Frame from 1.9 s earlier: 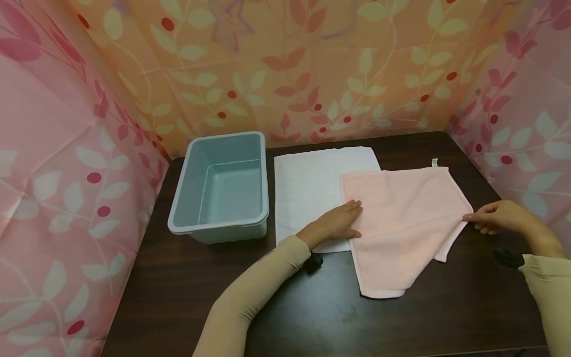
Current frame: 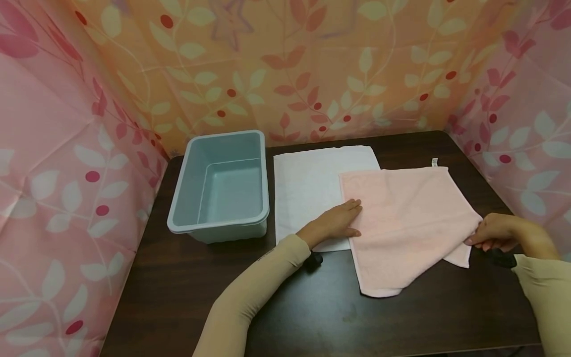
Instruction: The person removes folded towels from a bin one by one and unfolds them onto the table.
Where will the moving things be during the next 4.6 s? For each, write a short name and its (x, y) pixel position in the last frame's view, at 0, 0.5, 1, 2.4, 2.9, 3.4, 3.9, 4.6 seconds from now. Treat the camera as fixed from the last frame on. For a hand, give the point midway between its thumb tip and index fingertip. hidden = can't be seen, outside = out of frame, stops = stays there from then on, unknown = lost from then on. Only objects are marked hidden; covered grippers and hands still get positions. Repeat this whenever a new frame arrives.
left hand: (361, 220) (361, 220) (362, 221) (388, 290) (388, 260) (384, 251) unknown

